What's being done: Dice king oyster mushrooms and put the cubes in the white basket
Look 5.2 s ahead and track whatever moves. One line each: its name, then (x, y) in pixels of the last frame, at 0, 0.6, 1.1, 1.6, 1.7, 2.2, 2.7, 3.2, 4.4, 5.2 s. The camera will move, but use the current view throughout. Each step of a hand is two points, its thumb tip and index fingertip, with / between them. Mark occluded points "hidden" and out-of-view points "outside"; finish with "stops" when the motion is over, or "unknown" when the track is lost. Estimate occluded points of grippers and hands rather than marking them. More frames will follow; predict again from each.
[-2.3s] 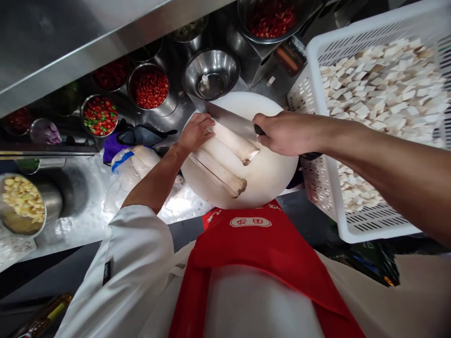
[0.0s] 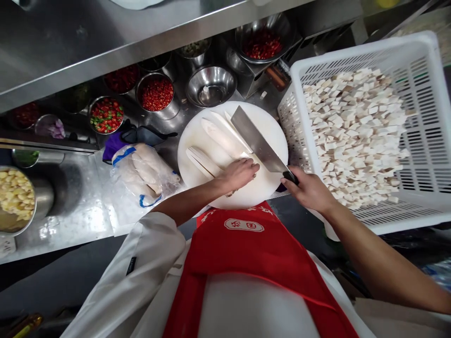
steel cleaver with black handle: (261, 146) (285, 195) (278, 199) (271, 200) (274, 199) (273, 206) (299, 204) (280, 197) (282, 205) (276, 196)
mushroom cap end piece: (254, 167) (259, 171) (259, 176) (266, 177) (274, 177) (271, 177) (267, 178) (264, 171) (265, 169) (276, 170)
left hand: (252, 175)/(253, 171) (248, 177)/(249, 174) (249, 180)/(250, 181) (245, 178)/(246, 180) (244, 171)/(244, 174) (259, 171)/(258, 174) (252, 177)/(256, 172) (251, 177)/(249, 176) (250, 175)/(250, 171) (261, 168)/(260, 162)
right hand: (283, 179)/(281, 172) (301, 235)/(296, 222) (304, 236)/(296, 228) (296, 234)/(287, 221) (299, 235)/(290, 220) (308, 249)/(296, 229) (309, 248)/(304, 233) (300, 237)/(292, 221) (305, 240)/(295, 220) (282, 230)/(277, 223)

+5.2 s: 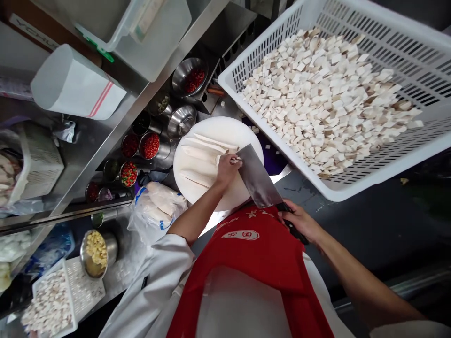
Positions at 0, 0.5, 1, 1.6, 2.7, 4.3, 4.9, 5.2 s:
steel cleaver with black handle: (261, 181) (359, 111) (364, 140) (299, 114) (181, 147) (243, 154) (196, 152) (193, 150)
king oyster mushroom: (203, 152) (203, 152) (203, 152) (205, 156) (207, 161) (207, 154) (209, 158) (210, 158)
left hand: (239, 163)/(237, 158) (289, 110)/(292, 107) (252, 163)/(256, 161) (206, 143)/(206, 140) (196, 156)/(193, 153) (203, 162)/(204, 159) (194, 157)/(196, 156) (194, 156)/(195, 156)
right hand: (277, 212)/(274, 207) (333, 212)/(334, 190) (332, 218)/(340, 203) (288, 184)/(298, 182) (196, 153)/(199, 152) (259, 165)/(270, 168) (212, 158)/(219, 155) (209, 155)/(214, 153)

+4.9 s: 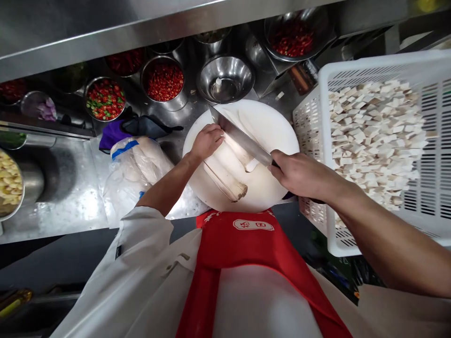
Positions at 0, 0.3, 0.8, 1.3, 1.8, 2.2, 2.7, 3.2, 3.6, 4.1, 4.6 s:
steel cleaver with black handle: (244, 141) (237, 135) (268, 163) (259, 167) (281, 167) (296, 193) (294, 186) (294, 185) (284, 168) (258, 144) (270, 152)
king oyster mushroom: (234, 147) (235, 148) (236, 149) (233, 141) (239, 140) (240, 143) (231, 158) (229, 158) (221, 147) stops
king oyster mushroom with brown cap: (223, 177) (223, 177) (223, 177) (223, 177) (223, 177) (223, 177) (227, 180) (230, 178) (234, 164) stops
left hand: (223, 138)/(224, 137) (223, 137)/(224, 137) (230, 145)/(229, 144) (245, 167)/(243, 166) (240, 164)/(247, 157) (238, 157)/(255, 144) (215, 182)/(239, 162) (216, 179)/(238, 157) (232, 172)/(222, 141) (237, 175)/(225, 141) (238, 173)/(227, 141)
right hand: (268, 165)/(270, 164) (260, 157)/(262, 155) (294, 189)/(298, 190) (276, 199)/(276, 196) (299, 216)/(293, 207) (293, 232)/(290, 228) (290, 225)/(290, 224) (288, 222)/(289, 224) (287, 207)/(283, 198) (272, 177)/(268, 164) (290, 194)/(284, 184)

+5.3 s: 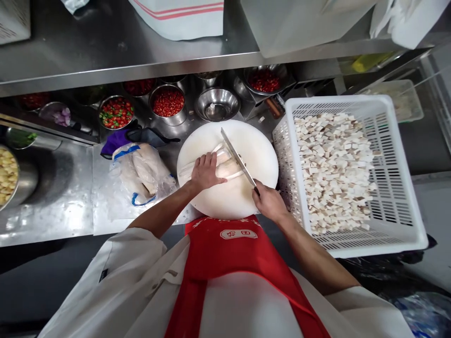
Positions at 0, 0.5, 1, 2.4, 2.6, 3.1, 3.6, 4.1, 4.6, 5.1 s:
steel cleaver with black handle: (239, 161) (242, 156) (234, 154) (227, 156) (230, 157) (222, 155) (220, 162) (223, 166) (215, 154) (208, 165)
king oyster mushroom: (211, 158) (211, 158) (209, 160) (205, 164) (206, 162) (205, 164) (201, 166) (199, 169) (198, 166) (195, 171)
king oyster mushroom with brown cap: (219, 170) (218, 171) (218, 172) (213, 176) (212, 174) (211, 176) (207, 177) (205, 179) (203, 177) (200, 182)
left hand: (225, 180)/(215, 152) (226, 182)/(216, 153) (226, 182)/(216, 153) (223, 182)/(212, 154) (221, 182)/(207, 153) (221, 184)/(210, 157) (217, 181)/(207, 160) (213, 187)/(201, 160) (212, 186)/(200, 158) (209, 187)/(198, 164)
right hand: (253, 190)/(251, 180) (258, 190)/(256, 185) (247, 183)/(247, 178) (240, 184)/(240, 182) (245, 192)/(246, 191) (235, 183)/(236, 182) (236, 190)/(237, 189) (238, 200)/(241, 202) (226, 187)/(228, 187) (225, 193)/(227, 192)

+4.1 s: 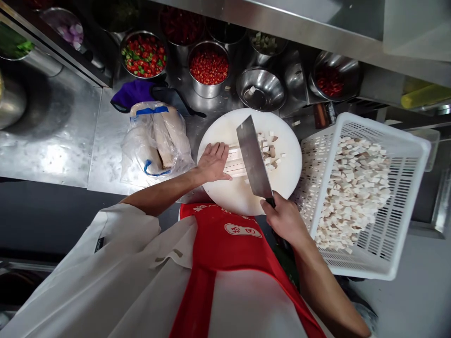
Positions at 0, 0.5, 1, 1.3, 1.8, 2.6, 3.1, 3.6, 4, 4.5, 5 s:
steel cleaver with black handle: (255, 161) (250, 144) (235, 154) (243, 150) (230, 155) (235, 167) (235, 155) (225, 160) (233, 158) (225, 170) (224, 156)
king oyster mushroom: (223, 154) (223, 151) (218, 155) (218, 152) (216, 155) (214, 156) (212, 155) (210, 158) (207, 158) (209, 161) (202, 159)
king oyster mushroom with brown cap: (228, 167) (228, 165) (222, 169) (222, 166) (219, 167) (217, 170) (215, 170) (214, 168) (212, 170) (213, 170) (206, 170)
left hand: (232, 177)/(228, 146) (232, 176)/(228, 143) (228, 176)/(224, 149) (228, 175)/(220, 143) (225, 174)/(219, 150) (219, 161)/(218, 159) (215, 161)/(215, 160) (221, 173)/(218, 165) (215, 169)/(212, 166) (217, 174)/(213, 167) (208, 167)/(207, 165)
right hand: (263, 200)/(263, 202) (251, 183)/(251, 183) (246, 188)/(245, 186) (247, 187)/(246, 186) (240, 187)/(240, 183) (243, 200)/(241, 197) (238, 194)/(238, 191) (232, 193)/(234, 192) (233, 197)/(235, 197) (231, 201)/(232, 200) (227, 196)/(229, 190)

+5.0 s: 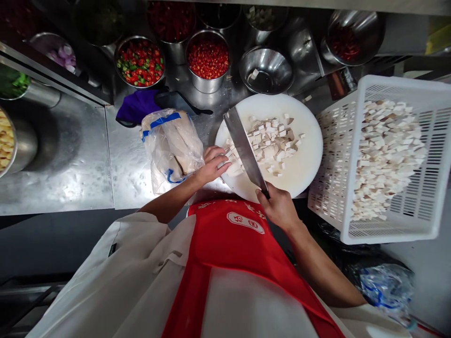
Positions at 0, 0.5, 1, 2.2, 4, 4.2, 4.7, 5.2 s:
steel cleaver with black handle: (245, 150) (243, 167) (240, 155) (255, 156) (280, 186) (267, 193) (263, 200) (313, 201)
pile of mushroom cubes: (271, 143) (271, 143) (271, 143) (271, 143) (268, 140) (268, 139) (269, 143) (306, 144)
left hand: (231, 165)/(228, 163) (233, 167)/(229, 164) (228, 166)/(228, 165) (239, 171)/(239, 172) (265, 172)/(255, 154) (266, 173)/(258, 155) (270, 167)/(263, 152) (338, 167)/(337, 146)
right hand: (258, 191)/(256, 184) (261, 200)/(259, 197) (253, 192)/(250, 184) (262, 195)/(259, 192) (282, 214)/(279, 212) (266, 213)/(267, 210) (258, 216)/(260, 211) (303, 220)/(303, 213)

